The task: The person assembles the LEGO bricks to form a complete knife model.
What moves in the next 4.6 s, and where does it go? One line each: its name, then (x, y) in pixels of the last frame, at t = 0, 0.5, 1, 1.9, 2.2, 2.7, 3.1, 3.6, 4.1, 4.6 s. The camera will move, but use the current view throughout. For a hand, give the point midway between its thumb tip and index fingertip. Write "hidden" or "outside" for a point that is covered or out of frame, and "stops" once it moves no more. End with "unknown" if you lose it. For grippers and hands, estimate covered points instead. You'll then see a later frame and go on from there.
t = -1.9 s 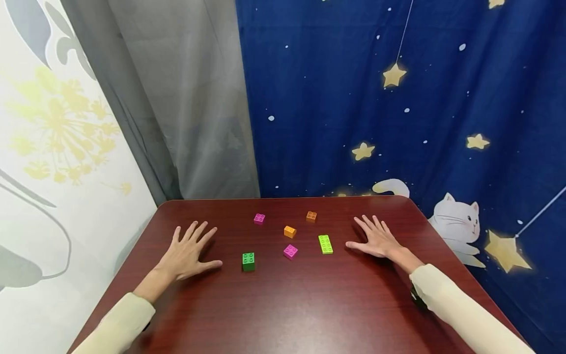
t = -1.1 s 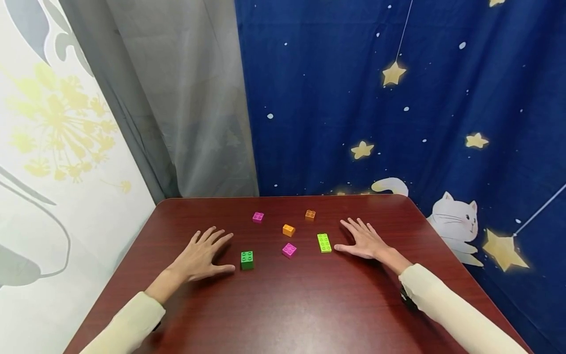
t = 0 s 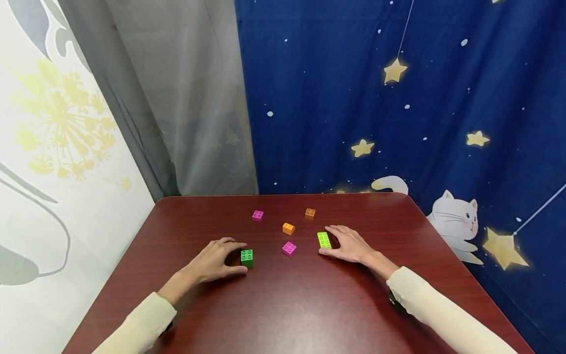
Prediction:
long lime green LEGO brick: (325, 241) (325, 240) (328, 238) (329, 239) (329, 239) (326, 235) (316, 233) (296, 235) (283, 240) (270, 244)
right hand: (318, 240) (318, 241) (322, 238) (322, 241) (322, 240) (319, 236) (309, 235) (290, 238) (276, 242) (262, 247)

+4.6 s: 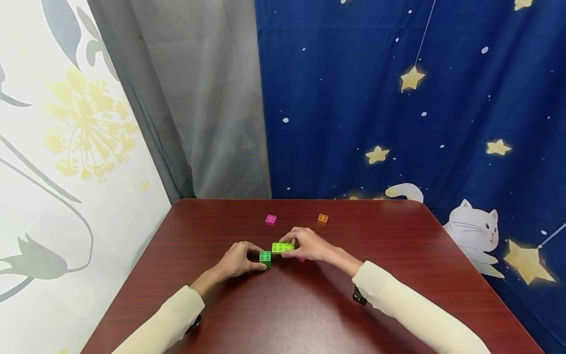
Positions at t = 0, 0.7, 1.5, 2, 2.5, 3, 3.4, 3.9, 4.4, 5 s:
long lime green LEGO brick: (283, 248) (270, 253) (265, 255) stops
right hand: (276, 251) (263, 255) (257, 257) (256, 257) (257, 257) (257, 259) (257, 258) (257, 258) (271, 250) (291, 250)

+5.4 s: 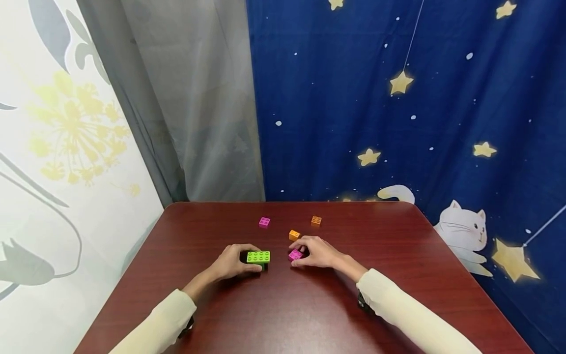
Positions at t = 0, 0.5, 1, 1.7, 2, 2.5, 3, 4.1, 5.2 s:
pink square LEGO brick: (295, 255) (296, 256) (297, 256) (290, 249) (283, 246) (268, 249) (264, 252) stops
right hand: (286, 257) (287, 259) (290, 259) (283, 251) (275, 249) (261, 253) stops

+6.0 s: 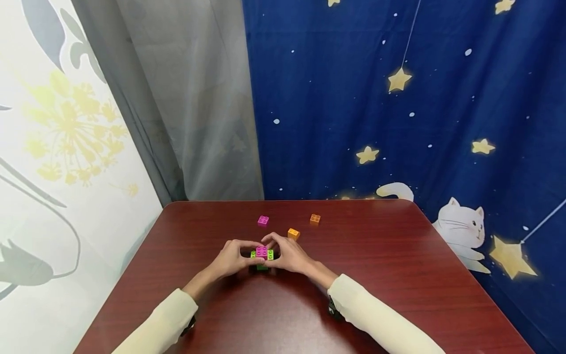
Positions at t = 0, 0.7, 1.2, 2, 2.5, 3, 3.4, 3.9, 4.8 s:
brownish orange square LEGO brick: (315, 218) (315, 218) (315, 218) (315, 218) (314, 218) (315, 220) (313, 220) (300, 224) (275, 237)
right hand: (258, 254) (279, 241) (299, 224) (314, 213) (310, 219) (311, 221) (308, 222) (295, 227) (269, 241)

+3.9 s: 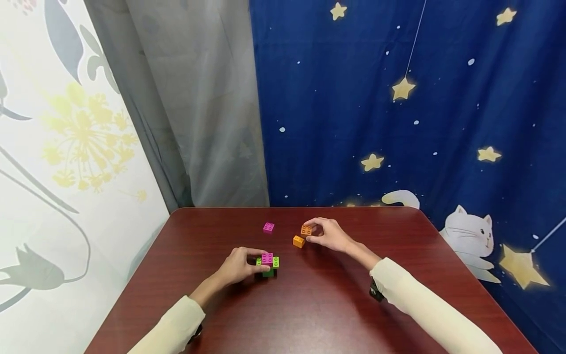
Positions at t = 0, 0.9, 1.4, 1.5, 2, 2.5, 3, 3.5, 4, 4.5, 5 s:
brownish orange square LEGO brick: (306, 230) (281, 243) (274, 248) (273, 249) (269, 253) stops
right hand: (300, 233) (275, 247) (268, 252) (268, 253) (263, 256) stops

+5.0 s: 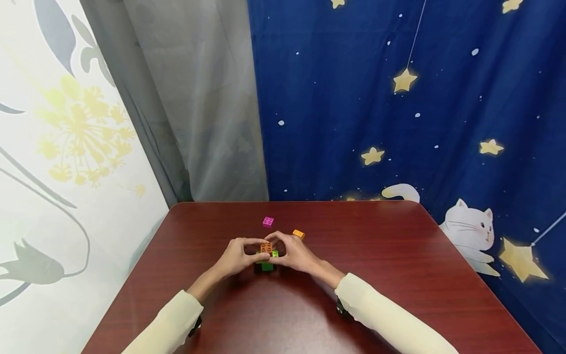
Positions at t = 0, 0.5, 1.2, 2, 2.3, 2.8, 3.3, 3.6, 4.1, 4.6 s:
right hand: (260, 252) (270, 244) (272, 231) (265, 219) (264, 219) (263, 221) (264, 221) (264, 221) (265, 223) (268, 227)

